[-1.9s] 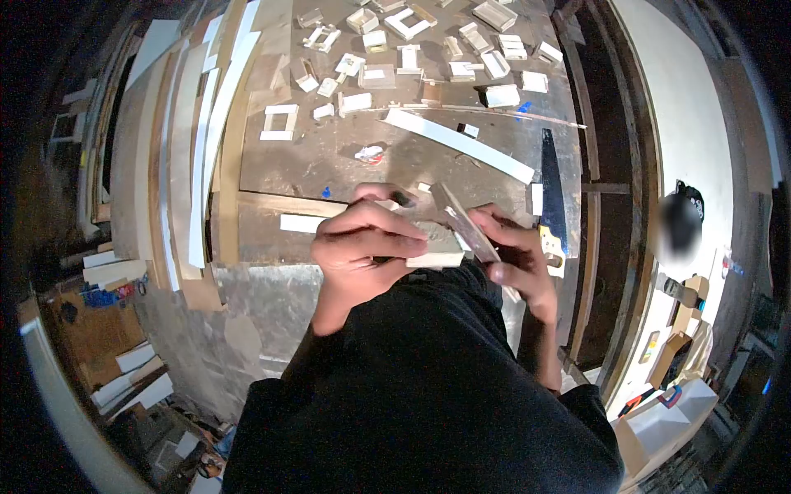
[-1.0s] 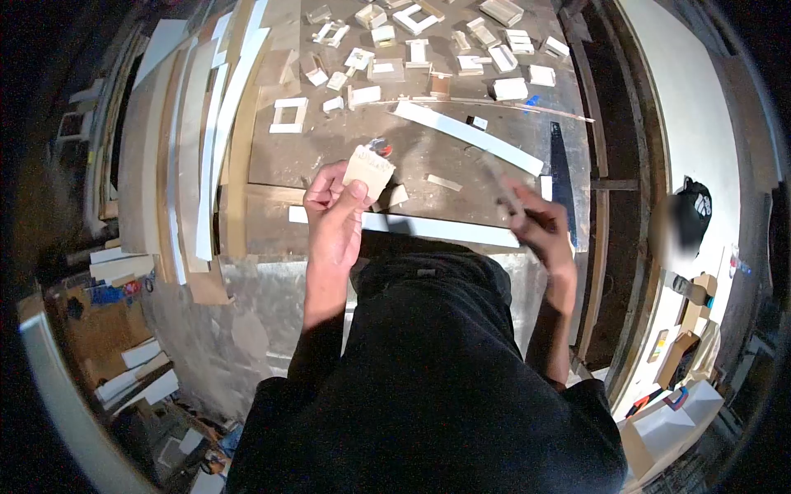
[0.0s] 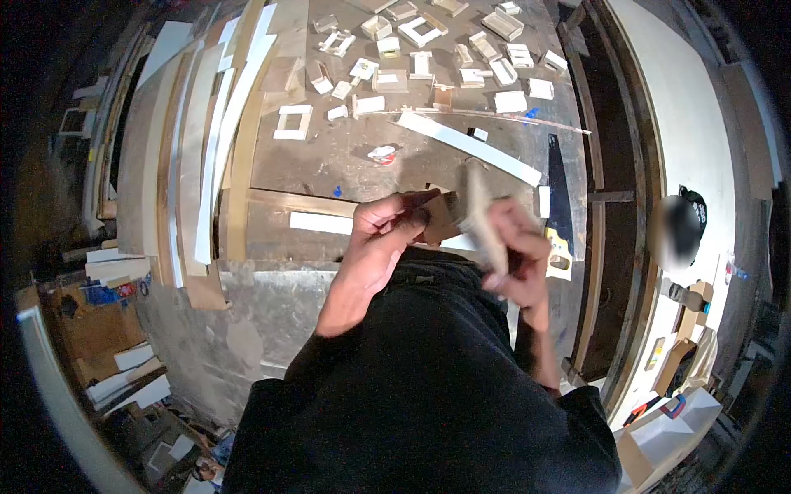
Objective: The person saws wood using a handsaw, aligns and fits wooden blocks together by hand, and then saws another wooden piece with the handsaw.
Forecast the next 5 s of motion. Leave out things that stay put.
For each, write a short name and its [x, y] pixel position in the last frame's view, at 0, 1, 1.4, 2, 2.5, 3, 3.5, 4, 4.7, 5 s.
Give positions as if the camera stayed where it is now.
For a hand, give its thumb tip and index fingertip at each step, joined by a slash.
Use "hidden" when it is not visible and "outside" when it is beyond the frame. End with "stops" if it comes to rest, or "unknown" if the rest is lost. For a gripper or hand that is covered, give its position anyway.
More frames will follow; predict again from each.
flat wooden sanding block: [483, 220] [463, 206] [473, 207] [471, 202] [459, 217] [460, 207] [506, 198] [515, 204] [487, 179] [454, 213]
short wooden block: [441, 216] [427, 195] [424, 207] [427, 209] [410, 179] [403, 181] [408, 176] [405, 182] stops
small white-faced wood strip: [447, 182] [447, 182] [447, 182] [447, 182] [447, 182] [447, 182] [447, 182] [453, 196] [429, 233] [336, 308]
left hand: [417, 221]/[428, 200] [423, 211]/[415, 173] [412, 214]/[421, 172] [400, 203]/[420, 211] [394, 177]/[403, 161] [387, 176]/[401, 169] [411, 190]/[416, 174] [442, 201]/[445, 191] [423, 201]/[442, 208] [405, 211]/[419, 232]
right hand: [482, 288]/[489, 218] [447, 256]/[478, 193] [459, 259]/[484, 197] [461, 259]/[485, 193] [456, 261]/[467, 206] [453, 252]/[468, 196] [499, 220]/[516, 186] [509, 226]/[522, 198] [479, 217]/[499, 166] [459, 272]/[462, 202]

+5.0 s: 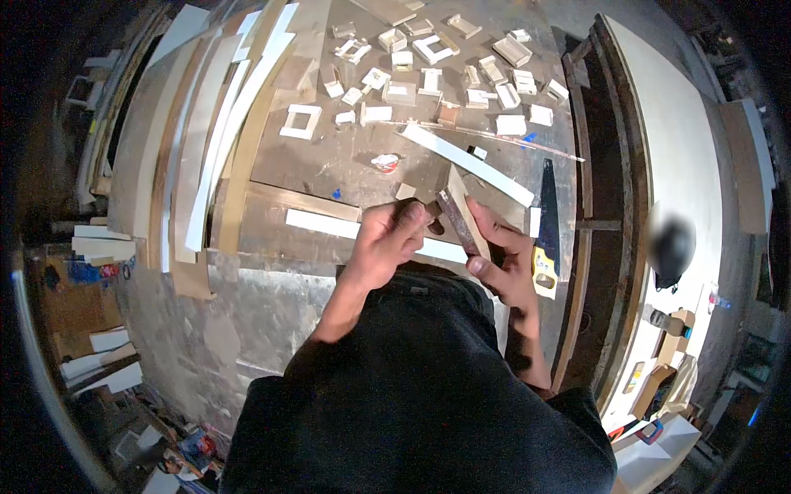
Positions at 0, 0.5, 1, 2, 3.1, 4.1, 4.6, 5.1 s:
flat wooden sanding block: [461, 212] [451, 208] [439, 204] [473, 179] [485, 213] [518, 203] [499, 194] [517, 197]
small white-faced wood strip: [431, 212] [420, 217] [414, 213] [435, 223] [450, 214] [437, 188] [459, 211] [421, 197]
left hand: [417, 207]/[426, 228] [410, 205]/[419, 233] [395, 210]/[392, 214] [419, 225]/[407, 221] [441, 204]/[441, 239] [431, 182]/[440, 215] [470, 204]/[459, 216] [445, 191]/[437, 201]
right hand: [462, 266]/[468, 204] [444, 264]/[459, 199] [440, 256]/[451, 190] [475, 231]/[479, 179] [489, 264]/[485, 206] [534, 250]/[520, 199] [506, 245]/[497, 190] [522, 256]/[521, 191]

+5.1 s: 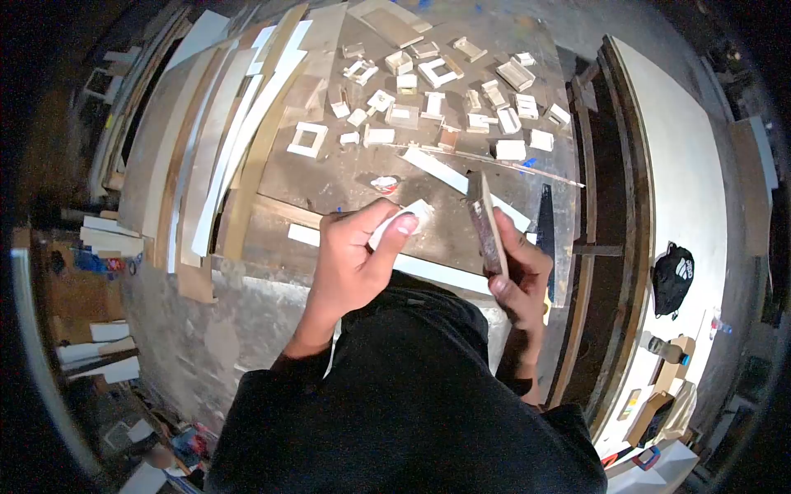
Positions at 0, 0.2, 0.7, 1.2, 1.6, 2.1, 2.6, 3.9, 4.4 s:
flat wooden sanding block: [487, 226] [454, 223] [497, 229] [493, 243] [469, 244] [459, 288] [493, 308] [519, 239] [452, 244]
small white-faced wood strip: [403, 222] [407, 242] [456, 232] [437, 268] [486, 242] [532, 217] [532, 217] [496, 250] [415, 246]
left hand: [410, 221]/[406, 229] [417, 240]/[415, 236] [441, 244]/[435, 250] [451, 246]/[463, 258] [401, 235]/[407, 245] [409, 278]/[412, 285] [480, 274]/[487, 269] [500, 252]/[498, 257] [404, 255]/[407, 267]
right hand: [487, 284]/[493, 220] [456, 269]/[465, 212] [496, 262]/[496, 213] [473, 295]/[501, 233] [465, 277]/[475, 239] [454, 310]/[467, 280] [484, 325]/[503, 297] [516, 261]/[528, 229] [452, 282]/[464, 232]

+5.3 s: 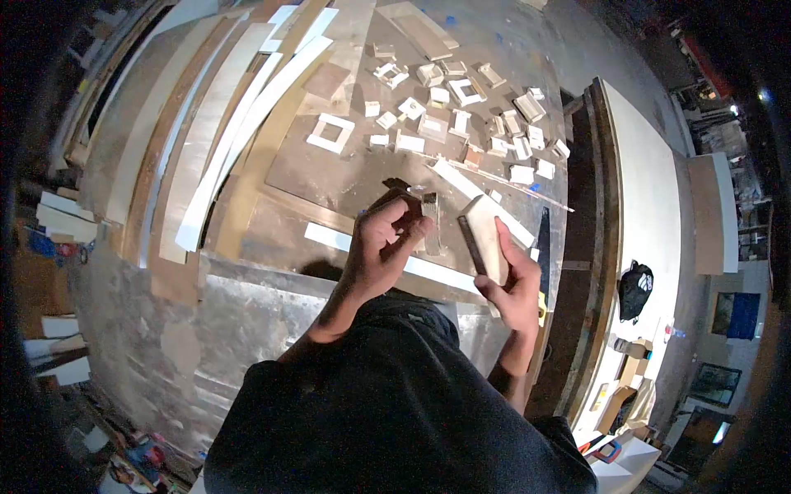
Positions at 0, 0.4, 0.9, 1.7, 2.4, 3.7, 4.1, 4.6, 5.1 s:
flat wooden sanding block: [484, 242] [454, 231] [469, 224] [410, 294] [412, 297] [412, 302] [417, 314] [439, 265] [450, 243]
small white-faced wood strip: [430, 222] [422, 217] [392, 214] [423, 212] [384, 180] [419, 219] [425, 228] [391, 218] [365, 203]
left hand: [428, 221]/[421, 220] [417, 215]/[409, 215] [384, 205]/[396, 200] [419, 209]/[409, 216] [379, 160]/[390, 177] [424, 220]/[418, 223] [422, 230]/[426, 228] [386, 222]/[397, 203] [361, 203]/[370, 188]
right hand: [473, 284]/[496, 223] [450, 277]/[465, 212] [508, 227]/[453, 189] [439, 226]/[446, 219] [456, 239]/[463, 238] [430, 233]/[434, 235] [435, 243]/[438, 247] [448, 262]/[451, 226] [434, 287]/[464, 219]

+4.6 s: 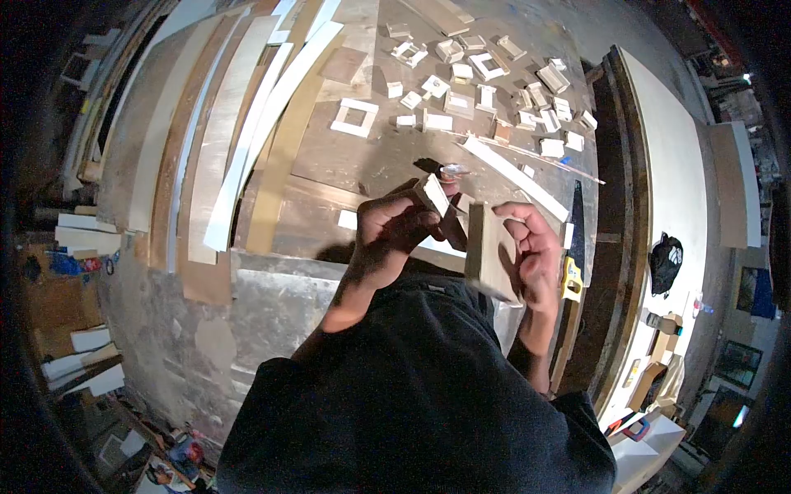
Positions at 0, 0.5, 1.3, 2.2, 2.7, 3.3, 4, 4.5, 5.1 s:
flat wooden sanding block: [492, 253] [499, 228] [521, 203] [538, 223] [514, 212] [503, 212] [496, 212] [488, 199] [508, 217]
small white-faced wood strip: [441, 207] [412, 192] [494, 207] [509, 209] [486, 217] [475, 206] [465, 203] [465, 204] [444, 179]
left hand: [438, 213]/[446, 191] [409, 194]/[416, 176] [486, 214]/[480, 199] [513, 219]/[494, 212] [499, 229]/[488, 206] [474, 220]/[460, 220] [454, 219]/[454, 206] [452, 217]/[455, 201] [445, 188]/[433, 182]
right hand: [501, 250]/[501, 211] [486, 274]/[512, 202] [513, 252]/[531, 180] [561, 246]/[517, 205] [522, 238]/[513, 188] [503, 241]/[503, 186] [493, 236]/[494, 187] [484, 214]/[490, 172] [505, 233]/[503, 193]

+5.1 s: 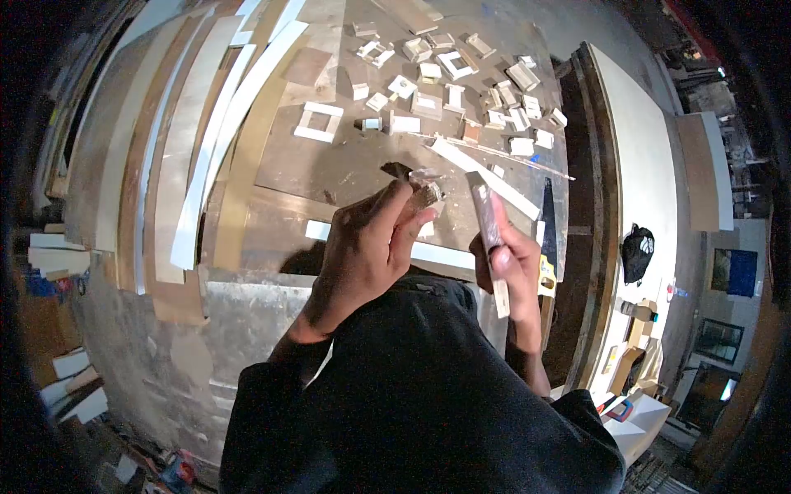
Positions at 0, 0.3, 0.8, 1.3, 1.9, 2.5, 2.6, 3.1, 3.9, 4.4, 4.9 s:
flat wooden sanding block: [489, 232] [474, 237] [503, 237] [519, 254] [527, 237] [517, 227] [516, 229] [558, 234] stops
small white-faced wood strip: [424, 199] [435, 210] [449, 218] [474, 241] [467, 220] [459, 240] [467, 242] [496, 250] [520, 237] [545, 243] [560, 251]
longer rectangular wooden block: hidden hidden hidden hidden [421, 227] [421, 227] [421, 227] [421, 227] [448, 222] [515, 271] [536, 279]
left hand: [426, 209]/[412, 202] [436, 227]/[430, 214] [446, 231]/[440, 224] [456, 234]/[461, 270] [459, 198]/[477, 222] [463, 248]/[456, 234] [471, 248]/[464, 237] [504, 256]/[498, 244] [458, 234]/[450, 220] [539, 265]/[520, 230] [561, 273]/[556, 247]
right hand: [487, 251]/[483, 206] [475, 260]/[473, 206] [503, 271]/[498, 210] [514, 287]/[508, 235] [525, 250]/[530, 229] [510, 242]/[525, 221] [512, 241]/[523, 221] [510, 254]/[502, 246] [524, 251]/[518, 237] [550, 257]/[544, 241] [569, 261]/[559, 248]

